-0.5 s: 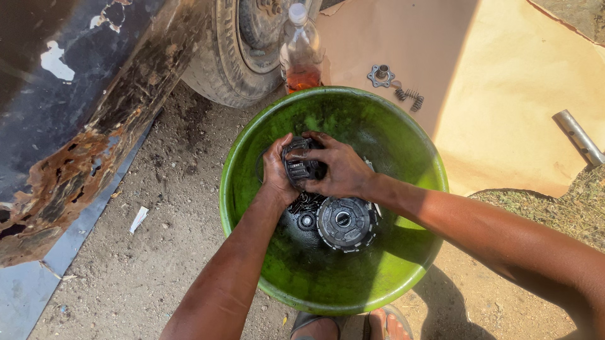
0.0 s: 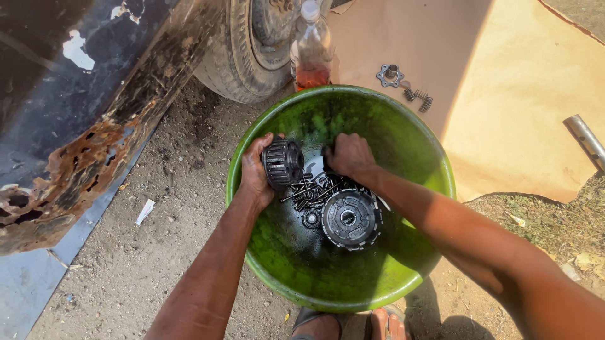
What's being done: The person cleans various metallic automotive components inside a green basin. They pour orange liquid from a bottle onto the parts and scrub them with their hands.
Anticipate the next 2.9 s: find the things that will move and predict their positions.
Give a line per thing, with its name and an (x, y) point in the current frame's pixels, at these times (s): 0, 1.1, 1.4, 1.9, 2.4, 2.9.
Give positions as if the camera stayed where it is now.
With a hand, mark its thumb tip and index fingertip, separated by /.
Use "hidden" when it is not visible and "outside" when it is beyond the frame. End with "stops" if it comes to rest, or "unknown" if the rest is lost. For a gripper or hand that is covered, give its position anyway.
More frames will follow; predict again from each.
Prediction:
black ribbed metal clutch hub: (283, 162) (311, 161) (312, 153) (311, 153) (315, 161) (312, 159)
left hand: (268, 135)/(283, 136) (302, 121)/(324, 131) (297, 115)/(321, 122) (295, 127)/(316, 135) (300, 132)/(319, 146) (320, 127)/(324, 135)
right hand: (327, 153)/(342, 156) (319, 187)/(297, 160) (313, 179)/(297, 137) (309, 148)/(311, 130) (309, 171)/(313, 136) (354, 172)/(347, 142)

